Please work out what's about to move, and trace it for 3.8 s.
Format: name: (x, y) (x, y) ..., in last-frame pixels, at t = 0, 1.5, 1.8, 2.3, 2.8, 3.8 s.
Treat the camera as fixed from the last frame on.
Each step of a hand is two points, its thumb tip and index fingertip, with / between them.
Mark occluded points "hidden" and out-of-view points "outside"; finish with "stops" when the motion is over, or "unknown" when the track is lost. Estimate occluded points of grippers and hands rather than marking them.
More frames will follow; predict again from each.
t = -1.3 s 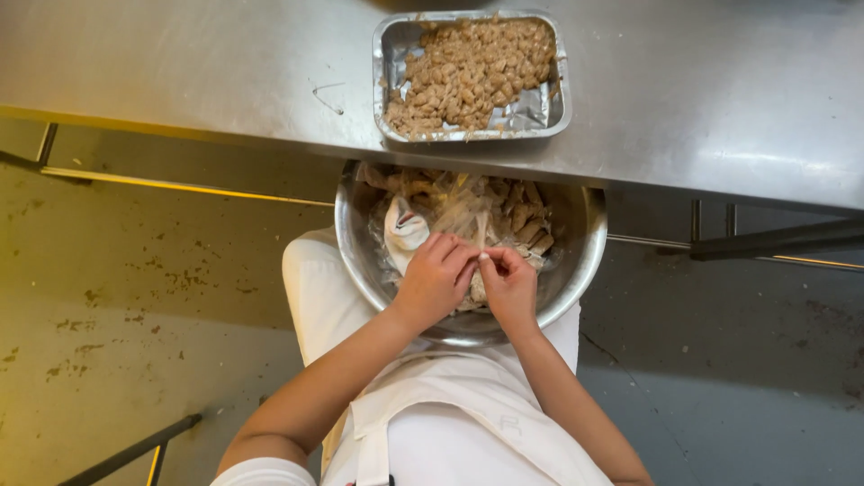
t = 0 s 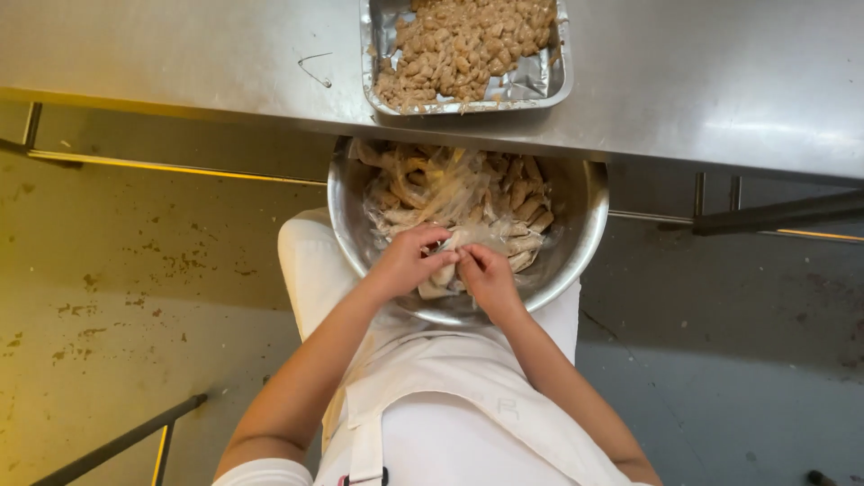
white cloth with colorful print: (439, 267) (393, 222) stops
small sausage in clear casing: hidden (492, 241) (492, 281) (495, 272) (470, 253) (483, 249)
left hand: (453, 259)/(452, 240) (512, 187)/(524, 190) (469, 168)/(478, 192) (455, 197)/(434, 166) (467, 216)/(476, 235) (471, 221)/(492, 218)
right hand: (464, 253)/(454, 257) (513, 209)/(503, 207) (497, 249)/(491, 260) (493, 246)/(482, 257) (474, 248)/(452, 247) (504, 220)/(496, 218)

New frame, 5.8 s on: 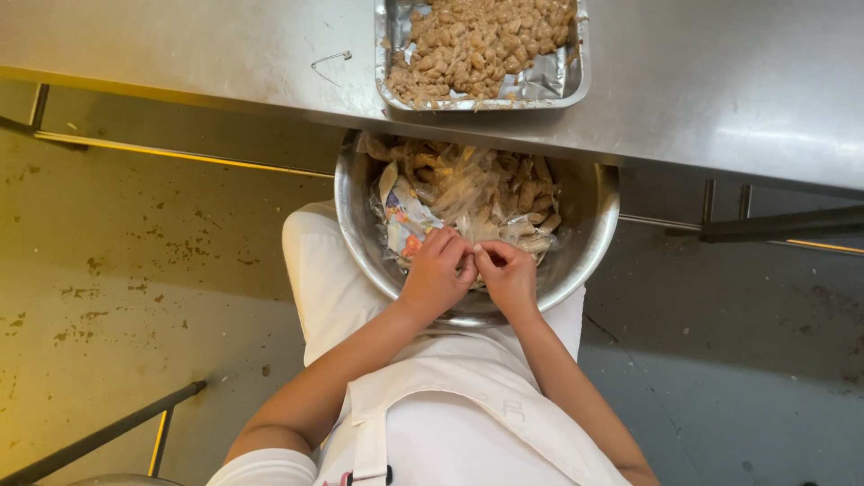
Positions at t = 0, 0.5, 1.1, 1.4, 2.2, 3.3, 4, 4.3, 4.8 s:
white cloth with colorful print: (406, 216) (406, 216) (406, 216) (434, 231) (412, 197) (389, 201) stops
small sausage in clear casing: hidden hidden hidden hidden hidden (489, 271) (507, 261) (559, 268) (474, 247)
left hand: (470, 255)/(468, 254) (462, 263)/(464, 256) (475, 256)/(473, 254) (436, 220)/(439, 213) (473, 247)/(450, 184) (467, 161)/(474, 178) (494, 251)/(487, 243) (413, 82)/(441, 81) (466, 245)/(478, 257)
right hand: (479, 249)/(474, 249) (465, 258)/(471, 247) (482, 255)/(475, 249) (475, 250)/(464, 250) (479, 240)/(468, 225) (499, 247)/(485, 255) (510, 256)/(505, 272) (554, 257)/(535, 261) (470, 227)/(466, 224)

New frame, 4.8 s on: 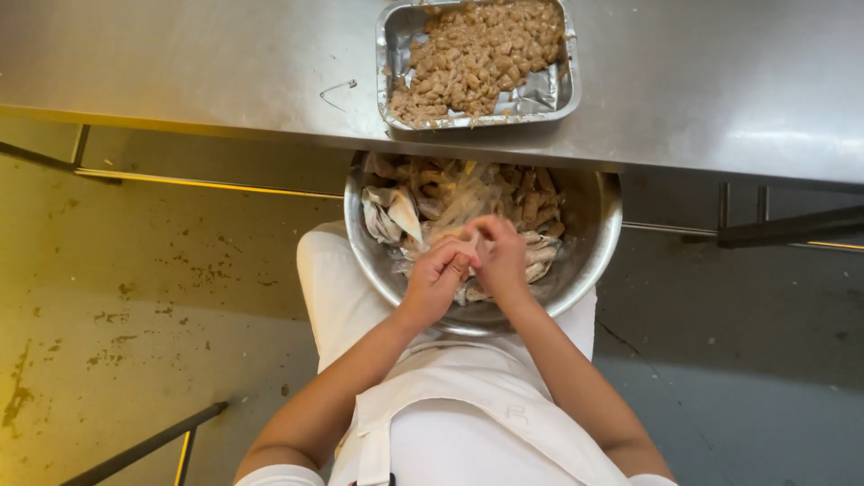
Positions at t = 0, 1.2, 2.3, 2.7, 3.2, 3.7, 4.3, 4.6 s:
white cloth with colorful print: (391, 215) (391, 215) (388, 207) (455, 243) (450, 263) stops
small sausage in clear casing: (475, 254) (462, 275) (488, 276) (461, 264) (477, 249) hidden hidden hidden
left hand: (467, 251)/(479, 263) (457, 269)/(457, 261) (410, 235)/(407, 223) (452, 232)/(460, 250) (488, 270)/(490, 221) (471, 246)/(480, 232) (504, 206)/(516, 224) (452, 187)/(462, 186)
right hand: (472, 235)/(467, 232) (462, 271)/(464, 264) (493, 253)/(481, 252) (454, 264)/(452, 267) (498, 224)/(490, 216) (521, 266)/(519, 251) (510, 245)/(499, 234) (496, 267)/(485, 275)

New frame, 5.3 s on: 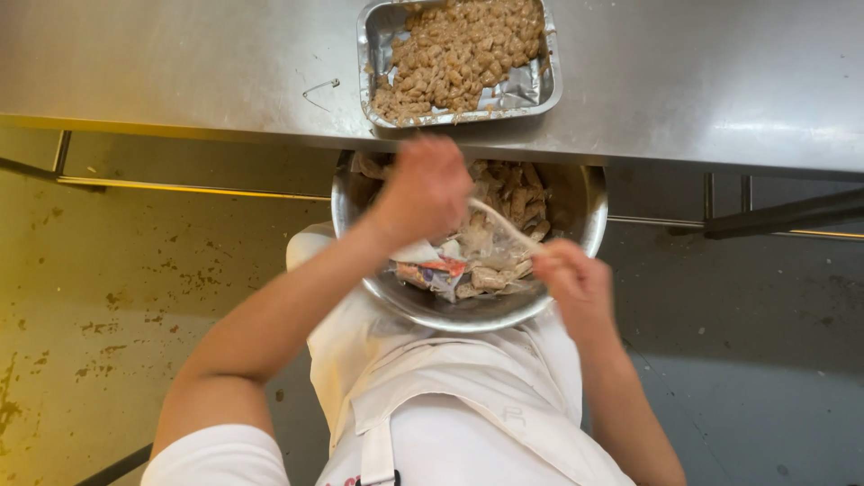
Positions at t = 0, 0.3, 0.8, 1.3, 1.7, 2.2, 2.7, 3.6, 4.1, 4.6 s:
metal safety pin: (319, 92) (319, 92) (319, 92) (319, 92) (321, 118) (319, 105) (316, 91) stops
white cloth with colorful print: (425, 263) (425, 263) (425, 263) (425, 263) (425, 263) (425, 263) (425, 263) (425, 263) (414, 230) (433, 237)
small sausage in clear casing: (548, 263) (555, 251) (460, 233) (451, 250) (468, 233) (477, 230) (476, 245) (460, 280) (468, 288) (473, 266)
left hand: (459, 188)/(455, 182) (388, 146)/(397, 98) (453, 237)/(456, 242) (401, 181)/(409, 171) (325, 140)/(318, 119) (453, 226)/(465, 229) (425, 173)/(431, 169) (454, 273)/(454, 270) (441, 255)/(441, 252) (420, 219)/(416, 204)
right hand: (544, 263)/(533, 263) (545, 243)/(535, 251) (475, 220)/(471, 226) (475, 242)/(471, 240) (496, 225)/(494, 225) (487, 221)/(483, 224) (499, 240)/(498, 236) (466, 271)/(457, 265) (464, 265)/(459, 264) (469, 249)/(460, 252)

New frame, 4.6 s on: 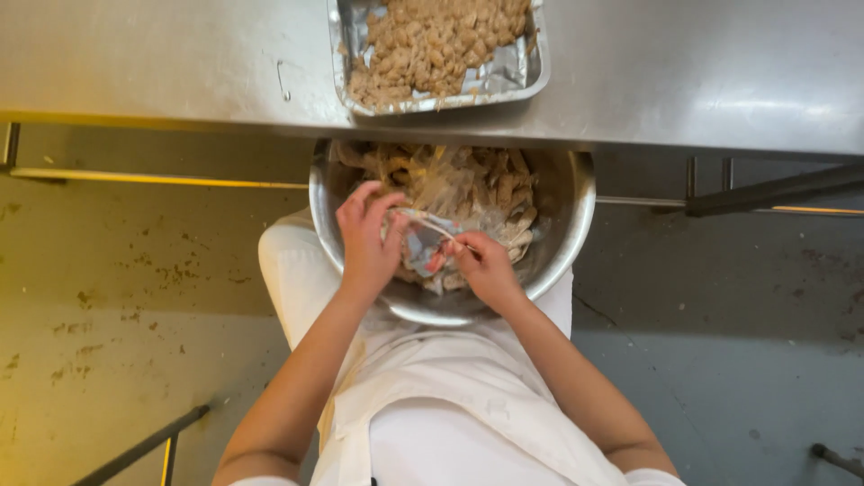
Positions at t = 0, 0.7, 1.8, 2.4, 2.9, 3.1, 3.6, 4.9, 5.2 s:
white cloth with colorful print: (420, 240) (392, 225) stops
small sausage in clear casing: hidden (502, 221) (469, 266) (556, 253) (433, 216) (435, 235) (453, 236) (460, 267) (451, 272)
left hand: (405, 215)/(401, 199) (468, 233)/(472, 205) (455, 260)/(456, 256) (351, 133)/(375, 81) (439, 230)/(450, 243) (431, 225)/(436, 233) (311, 138)/(296, 101) (453, 257)/(452, 253) (446, 264)/(448, 257)
right hand: (457, 243)/(448, 247) (531, 205)/(524, 202) (471, 258)/(469, 270) (555, 243)/(541, 248) (462, 199)/(454, 203) (438, 244)/(435, 236) (483, 226)/(481, 226) (459, 256)/(462, 249) (450, 263)/(457, 254)

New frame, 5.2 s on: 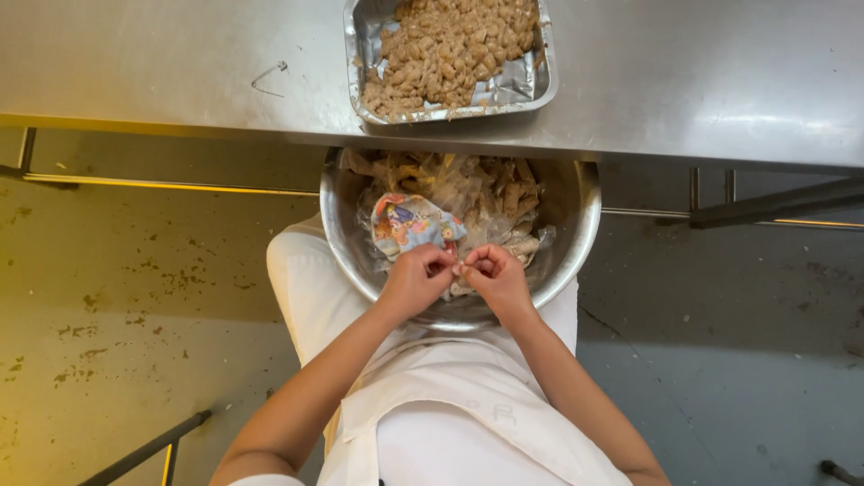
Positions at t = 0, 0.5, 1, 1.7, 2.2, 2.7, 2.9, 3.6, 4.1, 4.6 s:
white cloth with colorful print: (413, 224) (408, 225) (445, 257) (417, 217) stops
small sausage in clear casing: hidden hidden hidden hidden (501, 247) (471, 293) (467, 251) (480, 253) (475, 253) (464, 263)
left hand: (455, 269)/(456, 262) (453, 238)/(459, 233) (454, 246)/(454, 244) (440, 108)/(417, 11) (490, 248)/(488, 214) (455, 197)/(460, 206) (464, 214)/(475, 229) (329, 149)/(318, 150) (412, 164)/(418, 169) (472, 246)/(461, 232)
right hand: (458, 268)/(465, 260) (469, 260)/(458, 265) (457, 261)/(453, 270) (526, 234)/(502, 215) (500, 217)/(494, 216) (476, 274)/(463, 280) (472, 246)/(456, 254) (499, 227)/(489, 228) (491, 234)/(482, 233) (468, 254)/(460, 264)

